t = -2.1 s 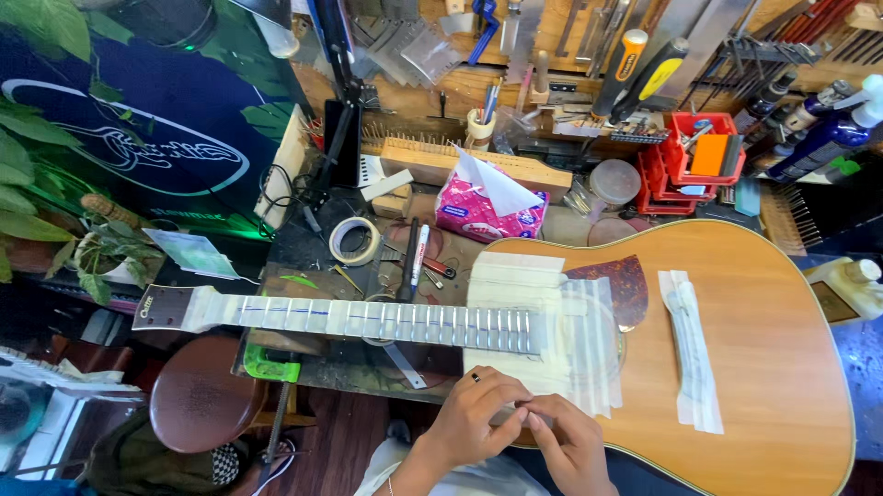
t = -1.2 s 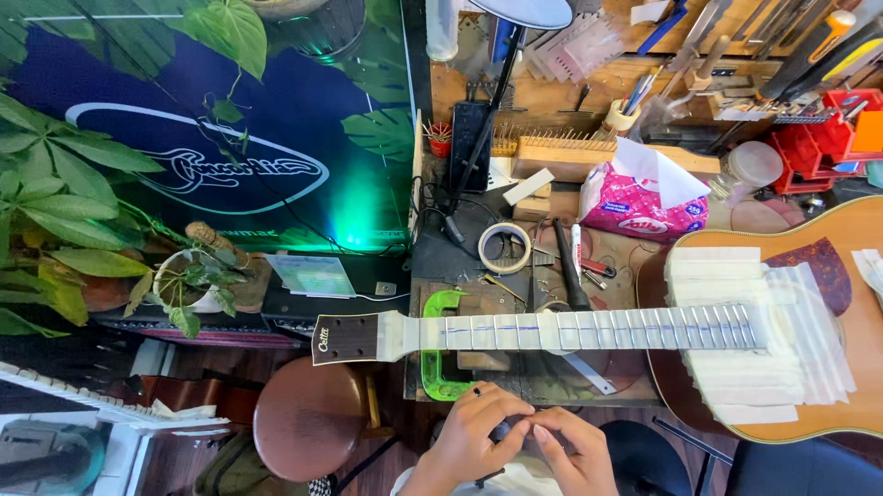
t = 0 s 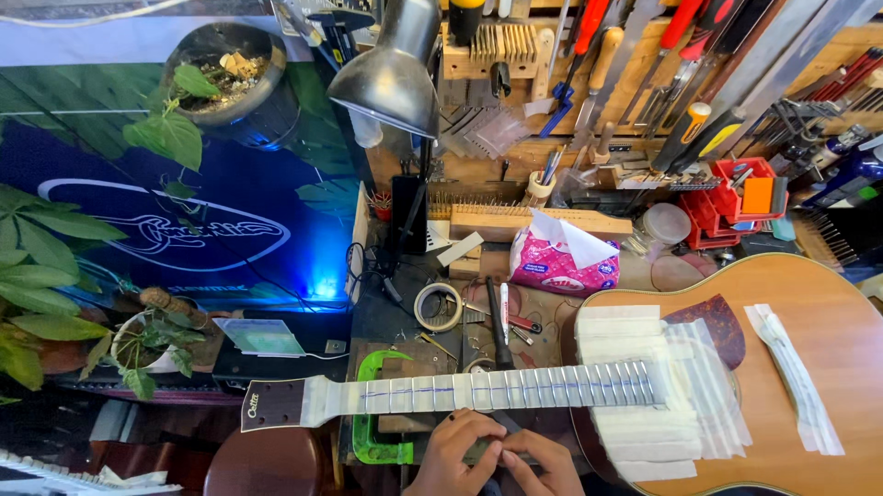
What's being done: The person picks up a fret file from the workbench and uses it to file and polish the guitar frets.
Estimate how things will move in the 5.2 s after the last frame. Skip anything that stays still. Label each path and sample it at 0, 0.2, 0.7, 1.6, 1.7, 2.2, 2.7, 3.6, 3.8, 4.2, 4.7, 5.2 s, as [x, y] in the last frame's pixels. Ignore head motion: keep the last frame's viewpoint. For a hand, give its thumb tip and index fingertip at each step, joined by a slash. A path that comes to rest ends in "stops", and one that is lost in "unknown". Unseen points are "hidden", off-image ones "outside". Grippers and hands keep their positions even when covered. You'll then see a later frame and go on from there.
masking tape roll: [481, 382] [481, 382] [483, 377] [486, 370] [501, 367] [516, 360] [507, 360] stops
small dark fret file: hidden hidden hidden hidden hidden hidden hidden [519, 426] [517, 427] [540, 439] [542, 423] [552, 415]
left hand: [499, 439]/[501, 432] [461, 424]/[452, 376] [517, 406]/[518, 377] [465, 372]/[466, 363] [467, 374]/[468, 367] [500, 442]/[495, 429] [478, 413]/[471, 412] [481, 418]/[469, 404] [489, 424]/[487, 433] [538, 443]/[539, 432] [548, 419]/[549, 419] [547, 399]/[555, 412]
right hand: [504, 451]/[495, 456] [524, 439]/[506, 425] [547, 427]/[525, 404] [485, 399]/[494, 397] [494, 386]/[499, 382] [520, 377]/[522, 363] [523, 396]/[519, 399] [508, 426]/[518, 424] [520, 436]/[518, 435] [545, 454]/[537, 413] [554, 439]/[541, 400] [554, 435]/[549, 399]

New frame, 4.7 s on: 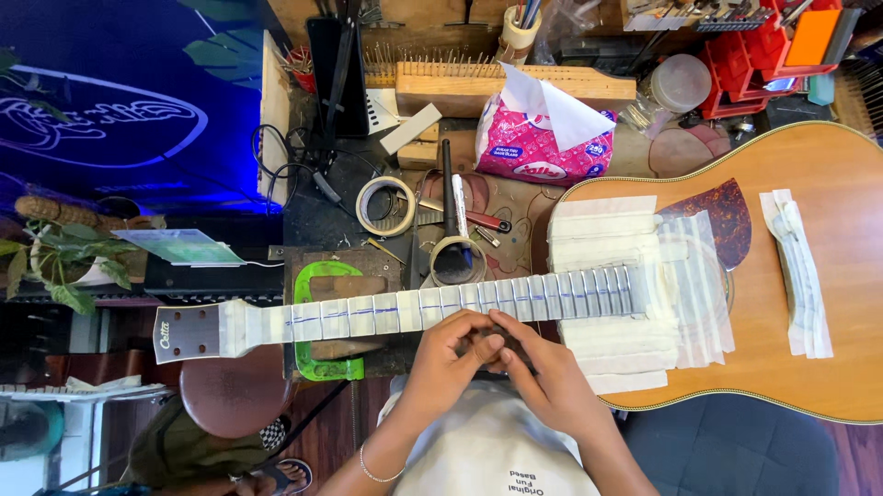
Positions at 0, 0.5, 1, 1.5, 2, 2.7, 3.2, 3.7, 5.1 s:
small dark fret file: [494, 339] [505, 331] [597, 323] [564, 305] [562, 300] [555, 298] [557, 298] [556, 297] [528, 261]
narrow gray sandpaper strip: hidden hidden hidden [401, 207] [387, 160] [463, 208] [437, 204] stops
wide gray sandpaper strip with tan backing: hidden hidden hidden [420, 261] [420, 261] [421, 248] [421, 238] [472, 220] [511, 288]
left hand: [500, 337]/[503, 333] [499, 317]/[508, 328] [583, 302]/[583, 313] [421, 243]/[397, 244] [383, 197]/[376, 193] [414, 275]/[430, 246] [416, 257]/[432, 219] [459, 257]/[445, 224] [514, 308]/[508, 261]
right hand: [506, 356]/[495, 312] [506, 353]/[504, 313] [587, 332]/[588, 301] [560, 312]/[551, 287] [558, 310]/[551, 282] [551, 310]/[551, 280] [553, 309]/[552, 280] [546, 309]/[546, 287] [518, 267]/[522, 247]

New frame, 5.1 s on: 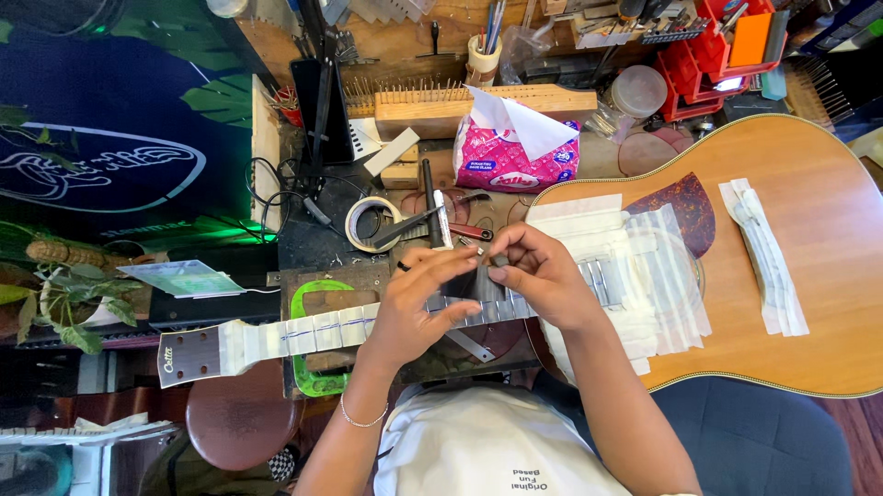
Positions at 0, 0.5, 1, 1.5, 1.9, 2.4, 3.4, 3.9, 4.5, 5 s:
small dark fret file: [499, 262] [505, 267] [514, 279] [507, 292] hidden hidden [494, 310] [544, 335] [546, 352] [516, 358]
wide gray sandpaper strip with tan backing: [483, 287] [480, 286] [501, 324] [517, 296] [538, 275] [557, 284] [544, 341] [597, 364] [599, 364] [572, 365]
left hand: [486, 304]/[477, 261] [475, 268]/[464, 245] [485, 287]/[483, 265] [496, 298]/[493, 282] [499, 304]/[503, 293] [511, 314]/[514, 306] [485, 315]/[494, 311] [535, 336]/[540, 319] [550, 361]/[549, 332] [515, 357]/[514, 339]
right hand: [491, 268]/[494, 250] [497, 281]/[507, 260] [509, 288]/[520, 274] [522, 304]/[522, 294] [518, 309]/[526, 300] [521, 319]/[529, 312] [494, 389]/[514, 298] [553, 340]/[553, 342] [553, 353]/[547, 353] [522, 358]/[517, 357]

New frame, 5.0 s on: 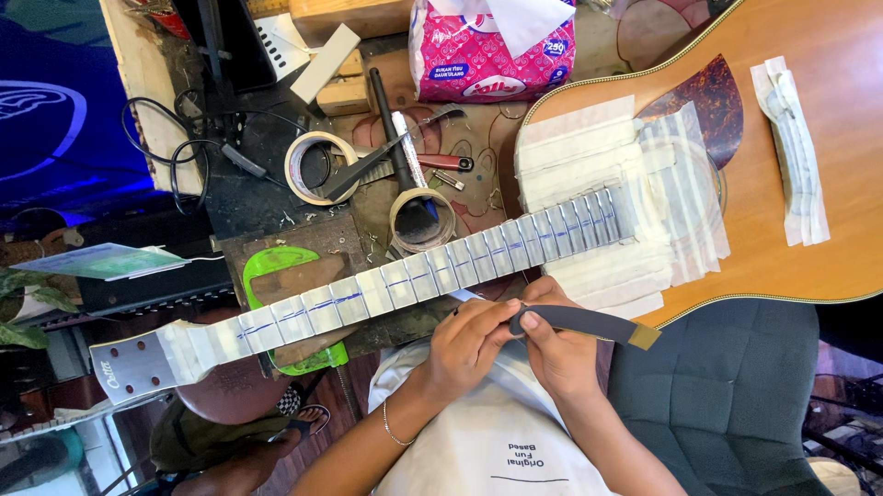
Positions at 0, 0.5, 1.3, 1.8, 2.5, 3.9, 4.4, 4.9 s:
small dark fret file: [517, 320] [469, 318] [464, 382] [393, 376] [392, 382] [434, 413] [437, 395] [403, 363]
wide gray sandpaper strip with tan backing: [582, 321] [524, 328] [518, 377] [449, 419] [421, 447] [500, 427] [506, 424] [462, 396]
left hand: [518, 324]/[516, 304] [468, 333]/[449, 299] [460, 402]/[441, 385] [391, 390]/[391, 363] [389, 399]/[392, 385] [419, 424]/[420, 417] [439, 408]/[423, 372] [399, 375]/[389, 342]
right hand: [522, 314]/[516, 312] [469, 322]/[465, 316] [474, 370]/[467, 367] [396, 388]/[404, 367] [403, 399]/[402, 389] [438, 409]/[437, 399] [439, 404]/[444, 390] [411, 370]/[417, 351]

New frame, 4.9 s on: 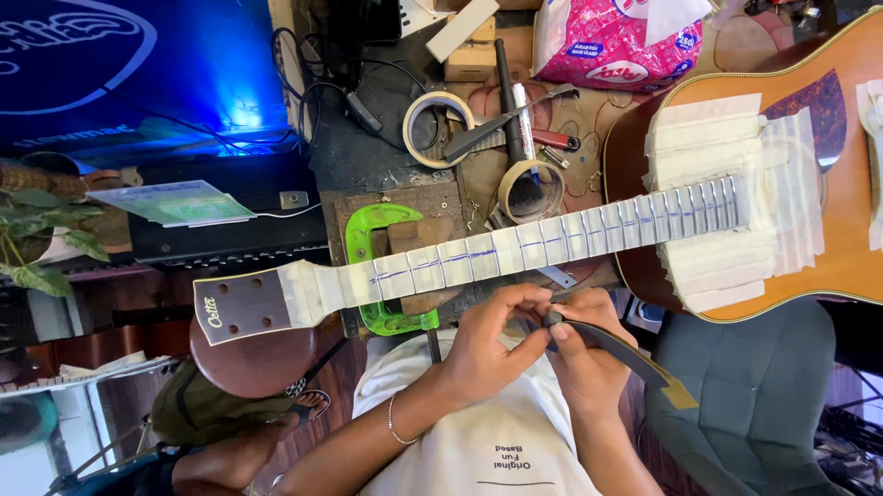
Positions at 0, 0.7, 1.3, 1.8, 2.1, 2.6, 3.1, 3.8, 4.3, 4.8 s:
small dark fret file: [550, 318] [564, 282] [590, 287] [570, 265] [574, 259] [578, 254] [573, 252] stops
wide gray sandpaper strip with tan backing: [621, 351] [628, 317] [659, 317] [607, 319] [595, 306] [588, 294] [596, 291] [568, 311] [567, 296] [561, 249]
left hand: [546, 329]/[544, 294] [506, 262]/[516, 216] [589, 288]/[596, 274] [565, 258]/[561, 209] [564, 260]/[551, 209] [547, 265]/[550, 212] [546, 263]/[542, 213] [545, 261]/[541, 215] [541, 262]/[540, 213] [529, 271]/[536, 216]
right hand: [557, 326]/[558, 310] [561, 290]/[565, 285] [580, 292]/[579, 293] [575, 273]/[584, 266] [571, 264]/[579, 260] [573, 257]/[577, 259] [573, 255]/[577, 257] [567, 267]/[572, 265] [564, 256]/[572, 260] [557, 257]/[565, 230]

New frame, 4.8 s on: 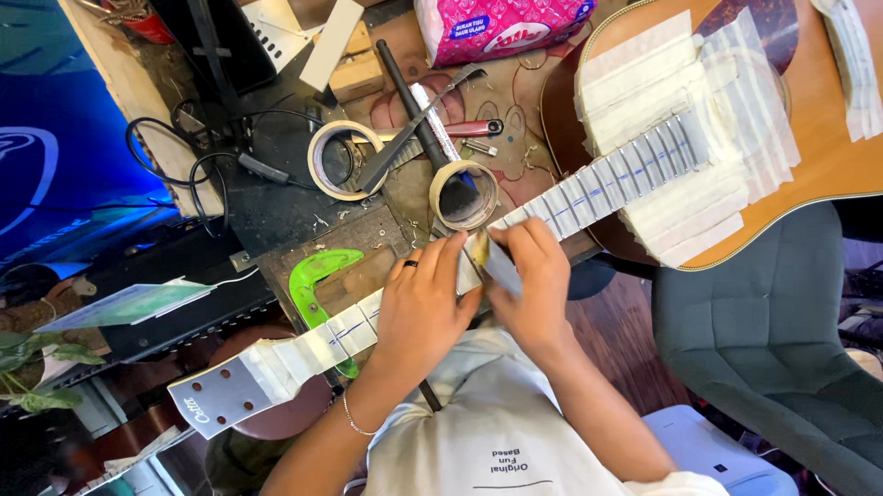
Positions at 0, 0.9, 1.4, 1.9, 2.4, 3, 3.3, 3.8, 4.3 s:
wide gray sandpaper strip with tan backing: [495, 262] [537, 314] [523, 307] [493, 245] [485, 271] [508, 305] [483, 259] [483, 271] [523, 319]
right hand: [495, 270]/[494, 243] [500, 273]/[506, 275] [501, 270]/[504, 273] [496, 249]/[494, 239] [480, 248]/[495, 247] [500, 274]/[506, 273] [486, 250]/[492, 241] [491, 247]/[493, 246] [499, 278]/[507, 276]

